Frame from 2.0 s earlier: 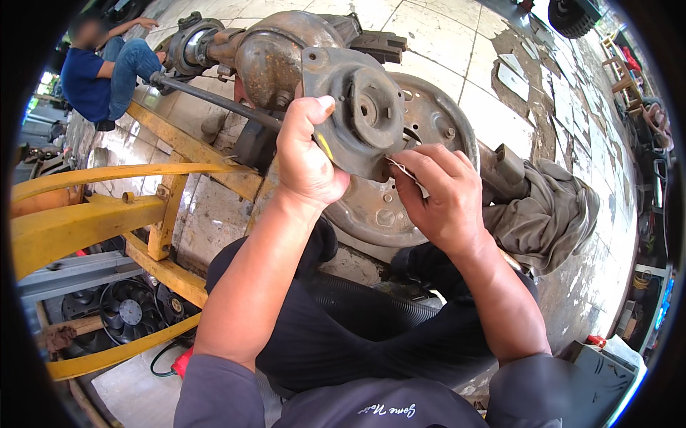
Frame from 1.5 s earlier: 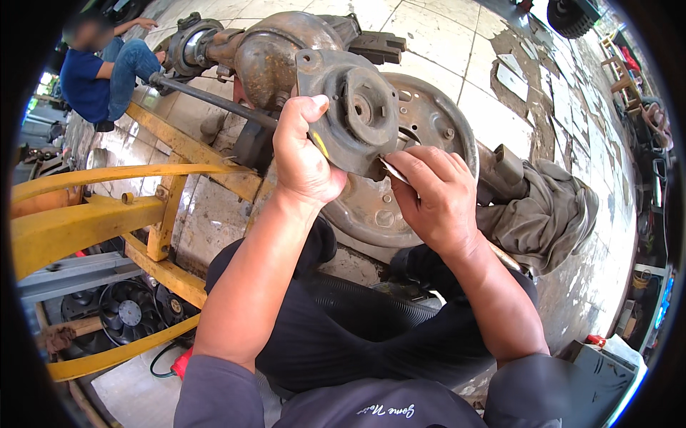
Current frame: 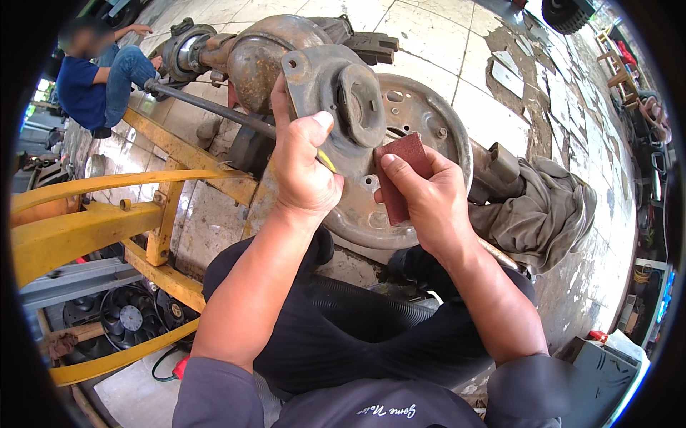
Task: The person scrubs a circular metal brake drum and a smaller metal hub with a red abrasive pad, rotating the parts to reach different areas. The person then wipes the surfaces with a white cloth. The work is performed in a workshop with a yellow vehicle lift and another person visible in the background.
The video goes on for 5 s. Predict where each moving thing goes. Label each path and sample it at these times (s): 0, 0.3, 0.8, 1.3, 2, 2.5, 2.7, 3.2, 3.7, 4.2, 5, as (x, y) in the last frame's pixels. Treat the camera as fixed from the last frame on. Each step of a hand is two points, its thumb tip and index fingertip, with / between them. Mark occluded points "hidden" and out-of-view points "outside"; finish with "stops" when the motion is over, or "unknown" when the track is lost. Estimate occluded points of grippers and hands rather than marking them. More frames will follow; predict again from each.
small gray metal hub with flange: (341, 109) (332, 110) (328, 105) (344, 138) (334, 141) (341, 140) stops
red sandpaper with white backing: (400, 177) (396, 187) (392, 180) (422, 163) (367, 174) (370, 176) (348, 181) (363, 178) (362, 179) (343, 180) (349, 184)
left hand: (313, 119)/(311, 67) (308, 123)/(304, 69) (288, 103)/(313, 69) (326, 130)/(330, 102) (304, 92)/(298, 104) (311, 91)/(301, 99) stops
right hand: (383, 158)/(379, 161) (382, 172)/(378, 177) (379, 178)/(376, 176) (408, 155)/(408, 162) (363, 182)/(360, 172) (370, 181)/(362, 171) (357, 184)/(345, 174) (360, 183)/(357, 174) (360, 181)/(356, 174) (357, 186)/(348, 178) (361, 186)/(351, 180)

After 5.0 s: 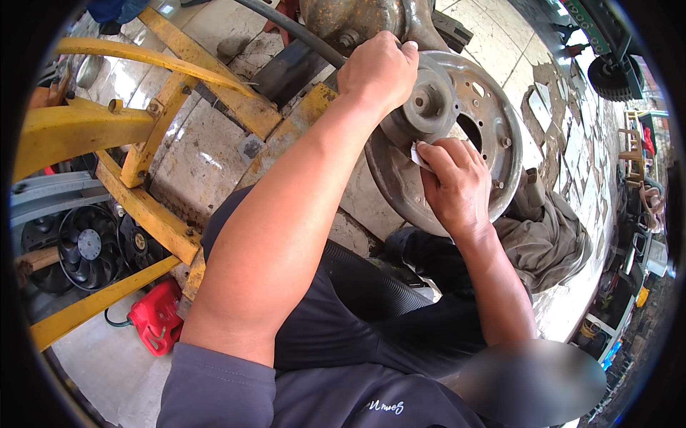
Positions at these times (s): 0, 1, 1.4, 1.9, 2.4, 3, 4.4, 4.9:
small gray metal hub with flange: (418, 106) (427, 110) (423, 108) (422, 105) (420, 106) (423, 110) (437, 109) (427, 111)
red sandpaper with white backing: (419, 156) (444, 171) (449, 163) (443, 157) (444, 169) (434, 170) (438, 169) (432, 179)
left hand: (415, 45)/(386, 47) (418, 46)/(394, 51) (414, 45)/(392, 52) (412, 44)/(392, 50) (410, 45)/(391, 52) (414, 46)/(395, 51) stops
right hand: (428, 163)/(426, 153) (442, 170)/(443, 161) (441, 165)/(442, 157) (438, 160)/(440, 154) (439, 149)/(436, 149) (431, 157)/(430, 162) (430, 164)/(428, 170) (431, 178)/(426, 178)

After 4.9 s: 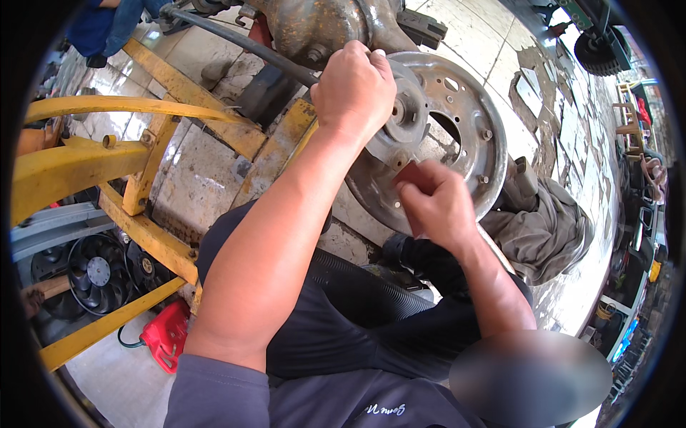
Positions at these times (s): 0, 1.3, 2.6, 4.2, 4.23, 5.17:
small gray metal hub with flange: (399, 114) (379, 113) (385, 128) stops
red sandpaper with white backing: (412, 182) (440, 166) (436, 158) (441, 145) (443, 143) (437, 149)
left hand: (381, 51)/(363, 58) (345, 62)/(341, 65) (398, 89)/(344, 82) (395, 90)/(353, 80) stops
right hand: (409, 182)/(406, 182) (431, 158)/(444, 152) (426, 187)/(431, 144) (435, 182)/(438, 139) (433, 176)/(438, 134) (432, 178)/(436, 142)

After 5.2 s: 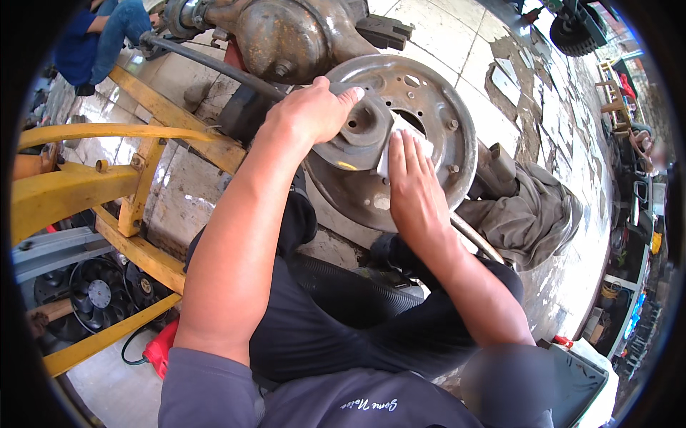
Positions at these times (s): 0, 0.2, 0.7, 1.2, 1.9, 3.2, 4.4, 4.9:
small gray metal hub with flange: (354, 128) (351, 128) (353, 126) (340, 133) (344, 123) (353, 129) (352, 128) (347, 128)
red sandpaper with white backing: (403, 144) (439, 128) (405, 142) (391, 151) (395, 137) (401, 137) (405, 143) (421, 131)
right hand: (401, 174)/(401, 137) (431, 159)/(431, 118) (398, 174)/(400, 135) (381, 171)/(386, 135) (378, 161)/(385, 128) (398, 162)/(397, 128) (404, 173)/(401, 136) (417, 159)/(415, 122)

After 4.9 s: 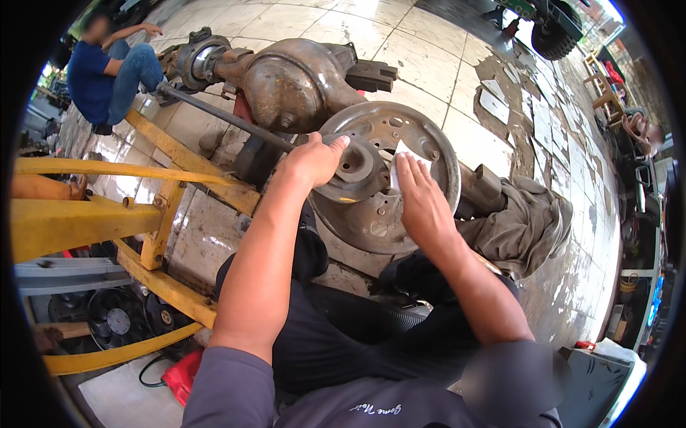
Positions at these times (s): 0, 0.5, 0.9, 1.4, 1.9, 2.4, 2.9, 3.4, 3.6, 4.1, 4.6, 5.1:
small gray metal hub with flange: (346, 169) (348, 170) (346, 170) (346, 179) (347, 181) (348, 182) stops
red sandpaper with white backing: (408, 165) (405, 167) (412, 164) (419, 173) (411, 161) (394, 168) (402, 162) (404, 160) (398, 166) (399, 157) (409, 160) (397, 170)
left hand: (342, 136)/(307, 137) (342, 136)/(312, 136) (339, 136)/(305, 141) (343, 157)/(304, 157) (342, 167)/(305, 158) (344, 167)/(311, 162) stops
right hand: (408, 190)/(402, 158) (404, 187)/(402, 157) (414, 183)/(411, 152) (423, 196)/(420, 162) (410, 184)/(411, 150) (397, 191)/(394, 160) (405, 188)/(399, 153) (410, 181)/(402, 149) (408, 192)/(395, 159) (407, 178)/(399, 147) (415, 182)/(408, 149) (400, 193)/(392, 161)

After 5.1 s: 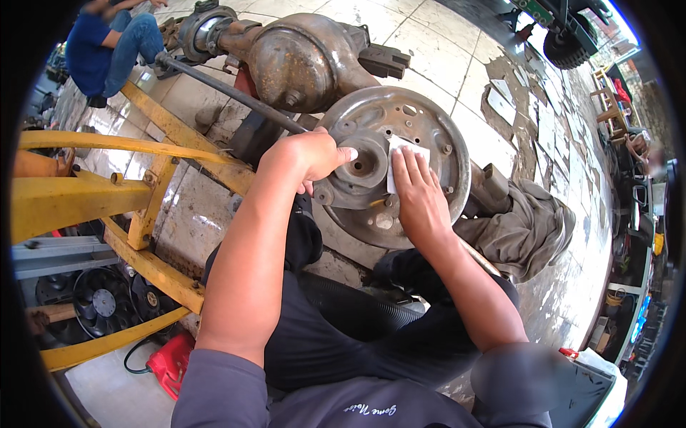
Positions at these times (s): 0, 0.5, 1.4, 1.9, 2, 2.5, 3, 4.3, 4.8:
red sandpaper with white backing: (406, 162) (410, 150) (410, 167) (418, 164) (407, 171) (421, 162) (404, 169) (441, 138) (464, 148)
left hand: (354, 153)/(314, 150) (354, 152)/(314, 148) (353, 153)/(320, 150) (356, 153)/(317, 150) (357, 153)/(318, 150) (357, 151)/(317, 148) (353, 153)/(319, 150) (352, 154)/(323, 129) (359, 160)/(338, 125)
right hand: (407, 186)/(401, 152) (417, 172)/(411, 138) (406, 181)/(407, 147) (422, 174)/(423, 137) (409, 186)/(404, 149) (428, 171)/(427, 136) (403, 185)/(398, 149) (447, 167)/(445, 119) (470, 171)/(475, 123)

